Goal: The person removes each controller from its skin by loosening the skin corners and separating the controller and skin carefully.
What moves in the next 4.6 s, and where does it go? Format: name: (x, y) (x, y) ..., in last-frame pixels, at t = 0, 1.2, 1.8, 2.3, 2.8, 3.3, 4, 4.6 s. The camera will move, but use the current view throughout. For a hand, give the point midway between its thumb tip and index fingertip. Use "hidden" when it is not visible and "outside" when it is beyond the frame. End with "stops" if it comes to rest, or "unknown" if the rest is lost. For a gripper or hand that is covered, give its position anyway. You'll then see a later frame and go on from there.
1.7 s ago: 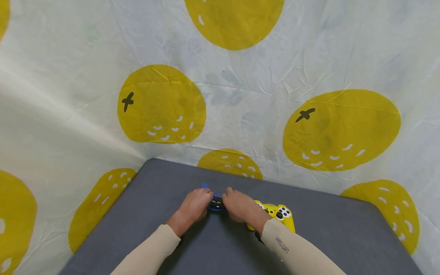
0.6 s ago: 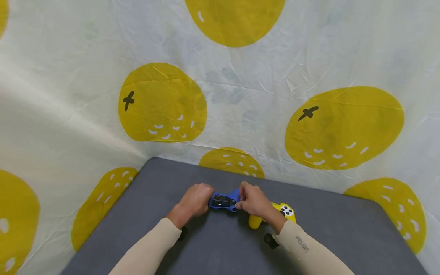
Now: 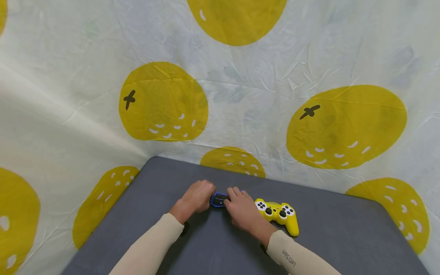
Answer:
blue silicone controller skin: (218, 204) (227, 196) (222, 195) (223, 197) (224, 198) (225, 199) (224, 198) (219, 197)
left hand: (212, 200) (210, 200) (210, 201) (215, 204) (218, 201) (223, 201) (219, 200) (213, 197)
right hand: (233, 208) (244, 209) (232, 206) (233, 208) stops

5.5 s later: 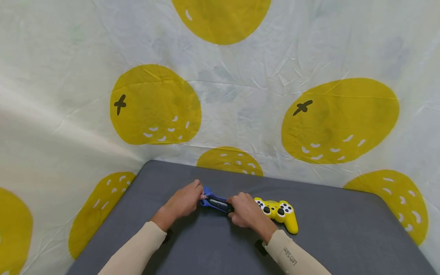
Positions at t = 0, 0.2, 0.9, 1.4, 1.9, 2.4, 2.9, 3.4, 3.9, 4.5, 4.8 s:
left hand: (206, 197) (205, 197) (205, 200) (216, 207) (212, 205) (207, 205) (204, 205) (202, 204) (201, 204) (200, 204) (202, 209)

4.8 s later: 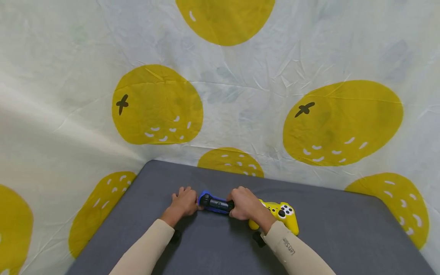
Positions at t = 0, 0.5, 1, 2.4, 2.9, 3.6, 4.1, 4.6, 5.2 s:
black game controller: (218, 205) (219, 205) (220, 202) (225, 188) (227, 188) (227, 181) (226, 179) (225, 180) (222, 184)
blue silicone controller skin: (212, 198) (215, 207) (219, 209) (225, 195) (226, 196) (227, 189) (226, 186) (225, 187) (222, 190)
left hand: (203, 209) (208, 203) (215, 202) (219, 185) (220, 185) (220, 182) (218, 179) (216, 180) (215, 183)
right hand: (233, 209) (233, 209) (233, 207) (240, 188) (243, 191) (245, 186) (244, 185) (243, 186) (240, 190)

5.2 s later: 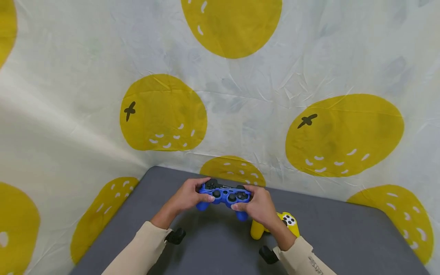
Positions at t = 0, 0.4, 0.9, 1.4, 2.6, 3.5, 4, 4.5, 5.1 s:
black game controller: (225, 190) (224, 191) (223, 194) (222, 196) (220, 201) (219, 204) stops
blue silicone controller skin: (224, 196) (223, 197) (222, 200) (220, 202) (219, 208) (218, 211) stops
left hand: (218, 189) (217, 190) (216, 194) (215, 196) (213, 201) (213, 204) (212, 205) (212, 206) (211, 208)
right hand: (242, 196) (240, 198) (239, 201) (237, 203) (235, 209) (234, 211) stops

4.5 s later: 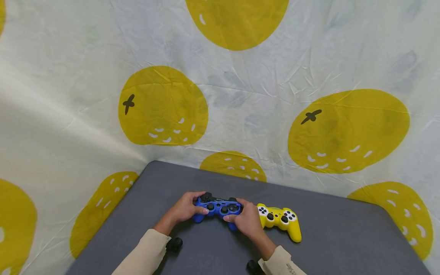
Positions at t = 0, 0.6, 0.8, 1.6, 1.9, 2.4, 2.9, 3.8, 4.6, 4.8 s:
right hand: (234, 209) (236, 210) (236, 212) (235, 214) (234, 216) (232, 208) (235, 205) (230, 215) (218, 207) (221, 207)

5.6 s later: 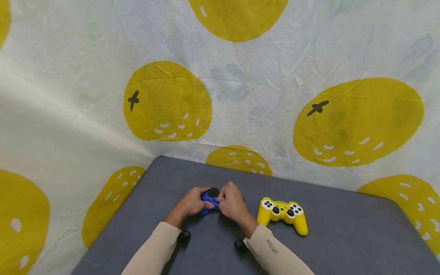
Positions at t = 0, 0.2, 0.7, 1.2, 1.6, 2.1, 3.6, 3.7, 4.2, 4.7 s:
black game controller: (215, 193) (220, 195) (225, 197) stops
blue silicone controller skin: (214, 202) (215, 203) (223, 205) (222, 207) (223, 205) stops
left hand: (219, 198) (217, 199) (215, 200) (213, 203) stops
right hand: (224, 202) (227, 198) (241, 213) (242, 219) (239, 215) (239, 217) (241, 214) stops

